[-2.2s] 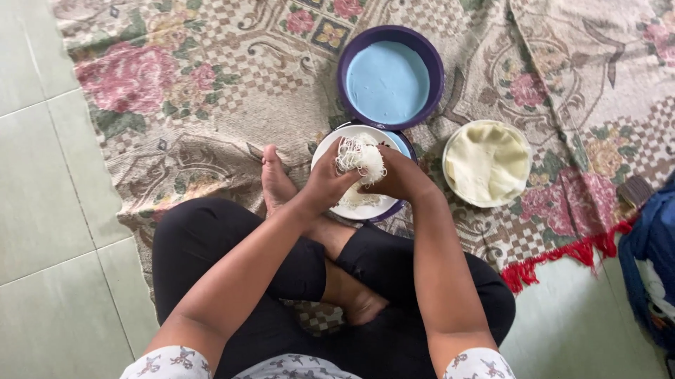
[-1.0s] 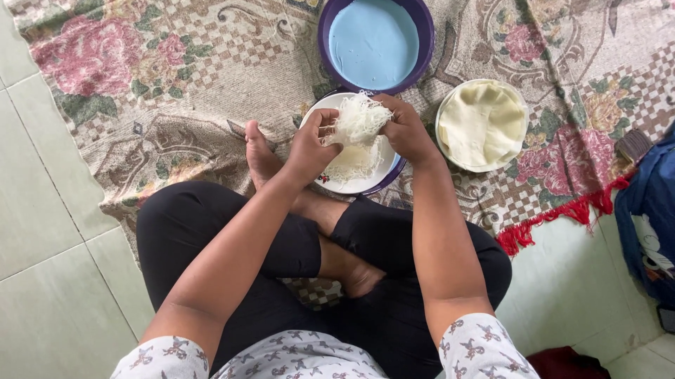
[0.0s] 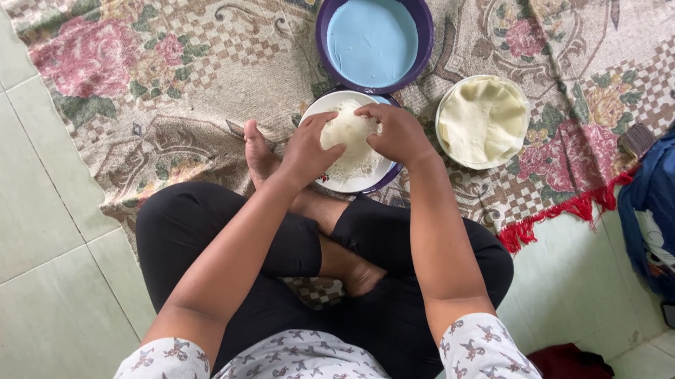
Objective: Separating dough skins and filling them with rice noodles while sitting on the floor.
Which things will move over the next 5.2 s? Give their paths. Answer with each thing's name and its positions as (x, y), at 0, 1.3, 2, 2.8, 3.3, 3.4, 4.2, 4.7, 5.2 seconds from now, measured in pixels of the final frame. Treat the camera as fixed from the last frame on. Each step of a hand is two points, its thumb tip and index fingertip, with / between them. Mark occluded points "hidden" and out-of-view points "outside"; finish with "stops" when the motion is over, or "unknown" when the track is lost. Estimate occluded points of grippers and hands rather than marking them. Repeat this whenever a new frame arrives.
left hand: (340, 149)/(337, 115) (327, 131)/(313, 118) (328, 134)/(311, 134) (342, 133)/(337, 124) (356, 148)/(339, 126) (358, 153)/(337, 128) (349, 155)/(337, 123) (342, 153)/(329, 112) (348, 157)/(334, 112)
right hand: (376, 137)/(358, 114) (349, 145)/(366, 111) (348, 127)/(362, 111) (359, 110)/(360, 125) (363, 106)/(352, 111) (363, 106)/(350, 110) (357, 115)/(355, 126) (350, 162)/(349, 121) (352, 150)/(359, 125)

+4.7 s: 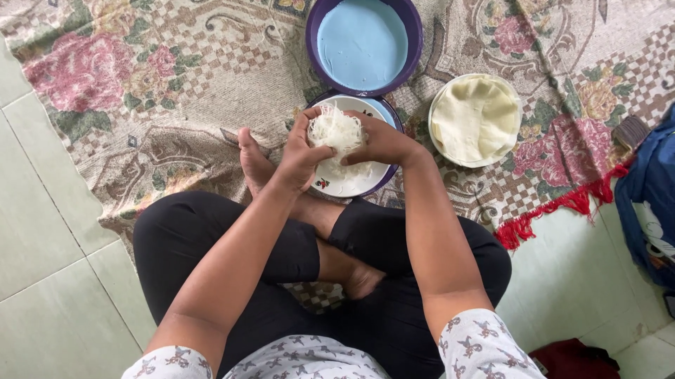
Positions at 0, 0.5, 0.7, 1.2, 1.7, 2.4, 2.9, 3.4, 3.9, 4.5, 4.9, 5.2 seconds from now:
clump of white rice noodles: (336, 132) (341, 133) (343, 130) (342, 139) (337, 130) (340, 137) (345, 138) (350, 139) (357, 140) (352, 144) (349, 150) (351, 151)
left hand: (335, 153)/(321, 112) (342, 156)/(326, 112) (342, 149)/(327, 111) (338, 155)/(329, 122) (337, 146)/(325, 112) (332, 151)/(331, 125) (346, 158)/(333, 120) (336, 178)/(335, 127) (342, 168)/(338, 145) (337, 162)/(336, 138) (338, 167)/(345, 140) (341, 170)/(352, 141)
right hand: (344, 161)/(341, 121) (346, 149)/(351, 124) (345, 149)/(352, 123) (360, 149)/(350, 127) (350, 142)/(348, 123) (345, 152)/(347, 123) (356, 133)/(354, 120) (359, 137)/(356, 120) (365, 136)/(364, 117) (359, 135)/(357, 118) (359, 138)/(355, 122) (366, 136)/(358, 122)

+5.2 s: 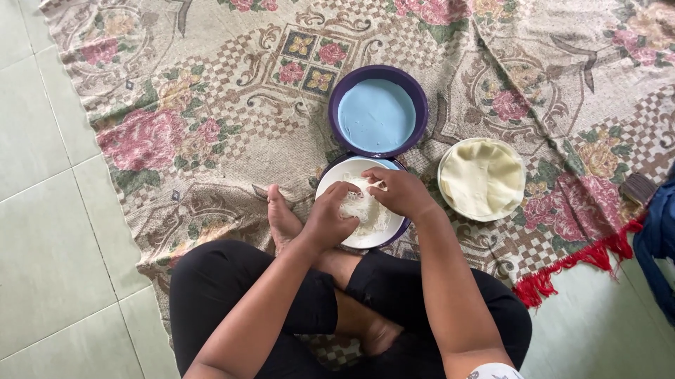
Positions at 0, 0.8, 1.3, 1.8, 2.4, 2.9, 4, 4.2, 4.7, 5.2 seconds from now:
clump of white rice noodles: (361, 202) (355, 201) (354, 200) (355, 193) (362, 194) (361, 193) (357, 182) (357, 186) (358, 190) (358, 184)
left hand: (352, 218)/(361, 193) (360, 210)/(355, 189) (357, 203)/(349, 176) (353, 203)/(345, 177) (364, 216)/(352, 187) (354, 206)/(353, 187) (351, 197)/(353, 183) (348, 195)/(345, 188) (346, 195)/(343, 179) (345, 195)/(346, 187)
right hand: (374, 190)/(367, 178) (358, 223)/(364, 198) (361, 228)/(361, 191) (379, 199)/(367, 181) (375, 194)/(373, 191) (376, 206)/(363, 177) (374, 183)/(368, 181) (376, 174)/(364, 174) (359, 203)/(361, 182) (375, 181)/(371, 178)

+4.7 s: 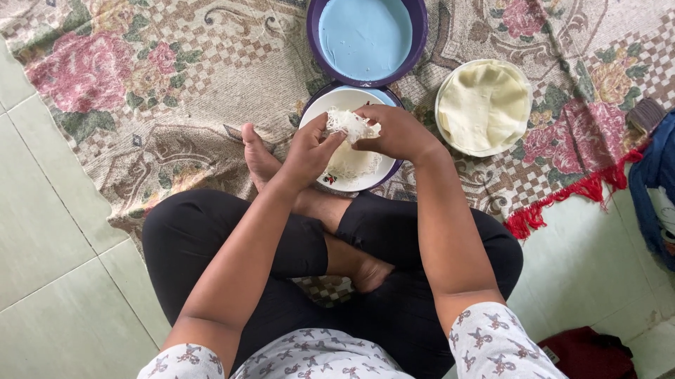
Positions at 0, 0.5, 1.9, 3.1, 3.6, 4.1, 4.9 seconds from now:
left hand: (337, 134)/(333, 115) (337, 135)/(337, 125) (312, 128)/(317, 103) (316, 126)/(319, 104) (325, 129)/(316, 104) (327, 132)/(324, 106) (353, 143)/(347, 115)
right hand: (353, 144)/(355, 118) (371, 118)/(367, 114) (334, 160)/(327, 149) (340, 180)/(338, 171) (378, 119)/(378, 100) (350, 116)/(348, 90) (361, 121)/(356, 98)

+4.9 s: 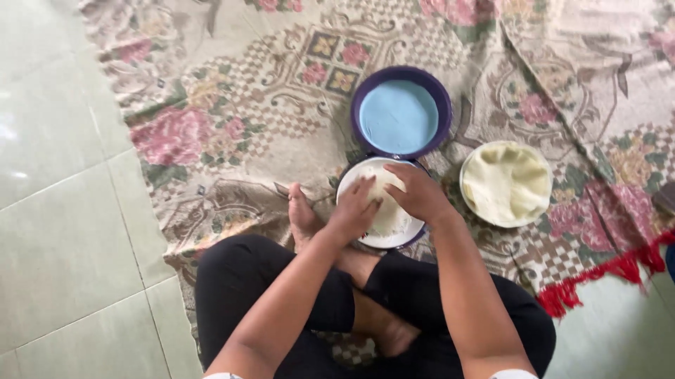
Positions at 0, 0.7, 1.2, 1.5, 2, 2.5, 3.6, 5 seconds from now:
left hand: (379, 201)/(375, 178) (376, 219)/(361, 190) (381, 223)/(364, 197) (381, 214)/(360, 192) (382, 199)/(368, 194) (387, 201)/(368, 190) (369, 206)/(371, 194) (374, 212)/(366, 181)
right hand: (387, 184)/(384, 165) (382, 205)/(402, 177) (392, 197)/(409, 176) (392, 198)/(410, 179) (388, 187)/(403, 180) (389, 179)/(386, 181) (391, 180)/(393, 173) (387, 200)/(389, 178)

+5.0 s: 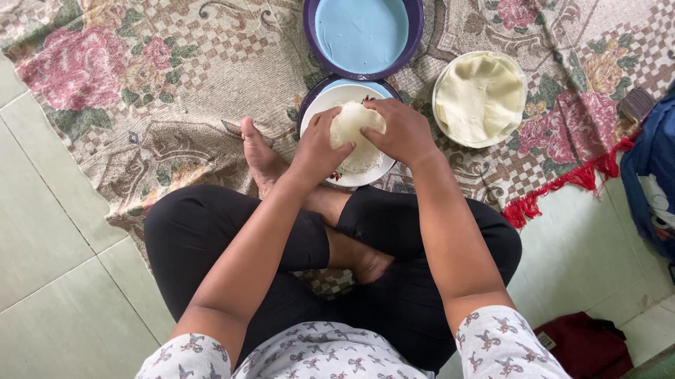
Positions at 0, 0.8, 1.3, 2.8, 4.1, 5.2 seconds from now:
clump of white rice noodles: (355, 131) (361, 131) (363, 130) (379, 122) (355, 126) (355, 129)
left hand: (351, 146)/(340, 110) (363, 158)/(353, 106) (376, 167)/(357, 109) (357, 127)/(359, 117) (351, 128)/(354, 105) (339, 128)/(350, 115)
right hand: (365, 131)/(365, 105) (367, 133)/(371, 123) (368, 141)/(377, 127) (409, 138)/(428, 116) (367, 146)/(362, 102) (360, 144)/(354, 118)

